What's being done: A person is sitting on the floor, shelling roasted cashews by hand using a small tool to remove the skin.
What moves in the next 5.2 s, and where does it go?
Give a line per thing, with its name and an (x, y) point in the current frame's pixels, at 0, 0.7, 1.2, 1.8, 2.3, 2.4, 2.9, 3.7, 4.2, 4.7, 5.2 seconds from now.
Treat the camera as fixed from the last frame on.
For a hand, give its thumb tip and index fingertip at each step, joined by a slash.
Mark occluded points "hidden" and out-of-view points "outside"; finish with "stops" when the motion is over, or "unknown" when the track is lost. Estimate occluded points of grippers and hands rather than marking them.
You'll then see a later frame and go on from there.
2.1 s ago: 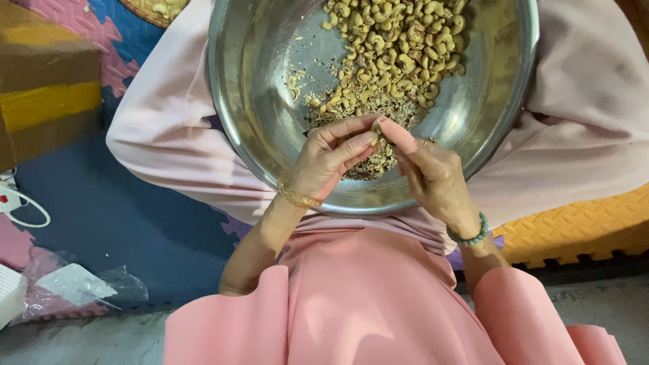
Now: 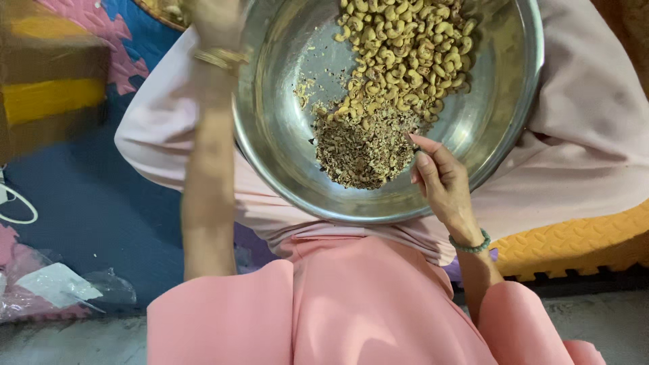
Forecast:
small black-handled peeling knife: (416, 149) (422, 143) (399, 154) (402, 156) (402, 163) (402, 163) (405, 165) (405, 164) (419, 151) (401, 162) (403, 159)
cashew nut: hidden hidden (382, 130) (387, 135) (387, 143) (387, 143) (390, 148) (392, 154) (386, 142) stops
left hand: outside/(229, 3) (355, 77)/(363, 66) (374, 129)/(383, 111) (382, 154)/(389, 113) (380, 161)/(389, 119) (381, 162)/(390, 120) (383, 164)/(393, 127) (386, 166)/(398, 128) (376, 158)/(390, 121) stops
right hand: (421, 156)/(410, 138) (425, 149)/(416, 125) (403, 161)/(391, 132) (408, 164)/(401, 132) (408, 169)/(398, 141) (408, 168)/(399, 141) (410, 170)/(400, 145) (411, 167)/(399, 145) (425, 159)/(411, 136) (407, 169)/(398, 141) (409, 163)/(399, 137)

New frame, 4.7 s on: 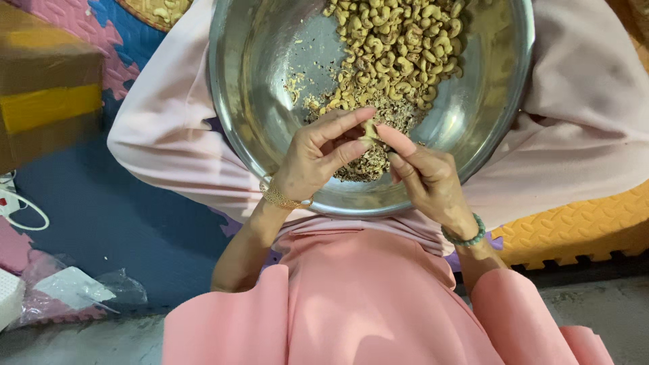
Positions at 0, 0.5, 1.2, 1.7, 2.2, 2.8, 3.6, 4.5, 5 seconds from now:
small black-handled peeling knife: (387, 150) (389, 147) (393, 147) (387, 161) (385, 163) (381, 158) (381, 163) (382, 165) (390, 151)
cashew nut: (370, 132) (370, 134) (371, 139) (368, 145) (367, 145) (365, 149) (364, 154) (362, 148) (357, 142)
left hand: (363, 147)/(369, 109) (366, 148)/(372, 112) (369, 148)/(381, 117) (363, 155)/(373, 119) (364, 158)/(373, 122) (366, 162)/(372, 125) (364, 163)/(371, 126) (361, 157)/(370, 125) (353, 154)/(367, 123)
right hand: (393, 157)/(383, 129) (395, 151)/(384, 124) (403, 150)/(386, 120) (393, 169)/(379, 140) (392, 169)/(377, 142) (387, 163)/(370, 137) (386, 167)/(366, 141) (388, 169)/(371, 145) (397, 158)/(379, 132)

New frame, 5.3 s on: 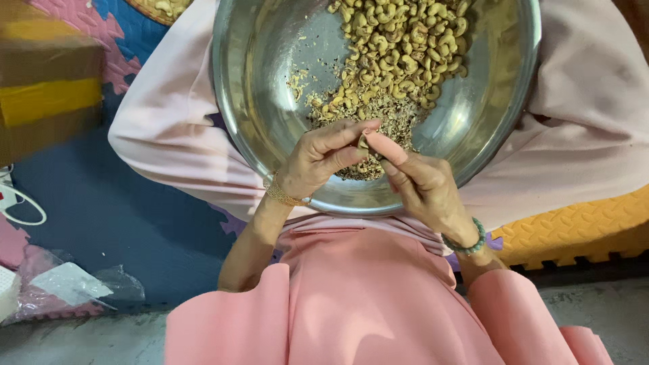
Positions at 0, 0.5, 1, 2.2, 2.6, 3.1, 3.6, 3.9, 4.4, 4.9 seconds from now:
small black-handled peeling knife: (380, 159) (389, 147) (384, 154) (384, 154) (396, 142) (387, 150) (380, 153) (389, 149) (391, 157) (426, 139)
left hand: (361, 150)/(375, 117) (363, 148)/(376, 115) (356, 145)/(370, 114) (363, 146)/(372, 117) (365, 149)/(374, 118) (360, 145)/(370, 116) (362, 155)/(366, 121) (363, 155)/(369, 123) (345, 139)/(364, 117) (202, 7)/(214, 1)
right hand: (385, 164)/(369, 139) (394, 152)/(380, 126) (390, 159)/(377, 129) (389, 158)/(382, 125) (401, 147)/(389, 118) (387, 156)/(382, 116) (383, 157)/(375, 126) (393, 144)/(380, 123) (399, 160)/(388, 130) (429, 144)/(422, 120)

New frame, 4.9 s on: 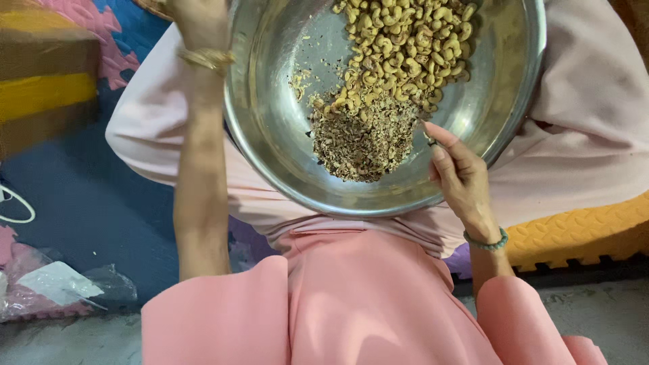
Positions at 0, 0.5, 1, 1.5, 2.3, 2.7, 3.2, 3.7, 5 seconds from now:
small black-handled peeling knife: (432, 144) (430, 143) (412, 147) (389, 147) (391, 148) (392, 148) (393, 153) (401, 153) (399, 163)
cashew nut: hidden hidden (355, 119) (373, 123) (375, 126) (375, 128) (375, 133) (374, 134) (375, 147)
left hand: outside (348, 107)/(350, 97) (349, 118)/(358, 99) (363, 122)/(367, 107) (365, 122)/(368, 110) (364, 127)/(368, 114) (365, 129)/(369, 118) (365, 127)/(371, 115) (369, 138)/(377, 127)
right hand: (436, 150)/(428, 125) (436, 148)/(425, 125) (415, 150)/(404, 122) (394, 154)/(387, 121) (395, 155)/(388, 125) (394, 153)/(387, 128) (395, 157)/(387, 131) (409, 152)/(391, 125) (404, 165)/(390, 134)

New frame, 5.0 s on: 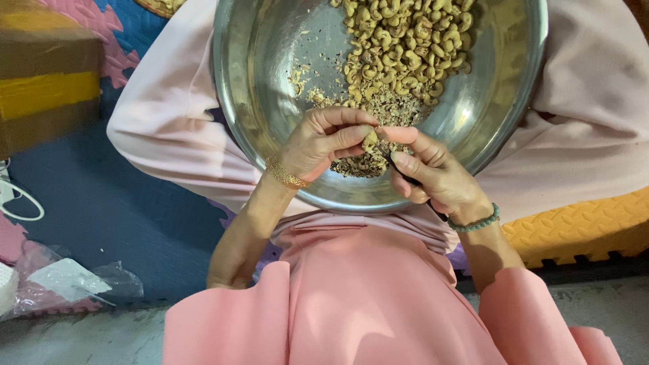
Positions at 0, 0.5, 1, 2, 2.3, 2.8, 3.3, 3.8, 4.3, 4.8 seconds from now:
small black-handled peeling knife: (394, 156) (393, 154) (390, 146) (398, 137) (391, 140) (388, 138) (391, 140) (393, 145) (386, 143) (387, 138)
cashew nut: (370, 140) (372, 140) (378, 124) (377, 118) (376, 115) (374, 117) (372, 123) (373, 121) (370, 123) (371, 127)
left hand: (363, 132)/(371, 120) (366, 132)/(374, 118) (368, 117)/(374, 102) (364, 114)/(371, 100) (363, 113)/(369, 96) (363, 113)/(368, 98) (362, 122)/(368, 106) (362, 117)/(369, 103) (362, 122)/(367, 108) (362, 122)/(369, 110)
right hand: (399, 157)/(385, 127) (398, 159)/(382, 132) (394, 151)/(390, 118) (402, 142)/(393, 109) (394, 146)/(388, 110) (393, 146)/(387, 114) (395, 143)/(385, 113) (397, 148)/(392, 111) (387, 148)/(381, 112) (393, 143)/(382, 116)

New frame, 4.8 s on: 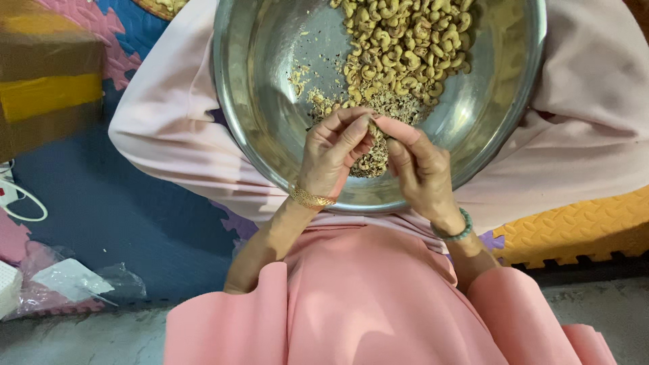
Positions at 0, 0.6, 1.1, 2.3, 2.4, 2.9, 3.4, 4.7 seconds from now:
left hand: (363, 122)/(369, 110) (361, 119)/(368, 102) (366, 128)/(371, 111) (365, 137)/(372, 115) (364, 136)/(372, 115) (350, 120)/(361, 110) (356, 121)/(362, 107) (356, 123)/(363, 107)
right hand: (394, 143)/(383, 116) (397, 143)/(393, 108) (392, 145)/(390, 109) (398, 144)/(390, 111) (397, 145)/(387, 114) (400, 146)/(386, 116) (390, 155)/(373, 129) (391, 152)/(387, 112)

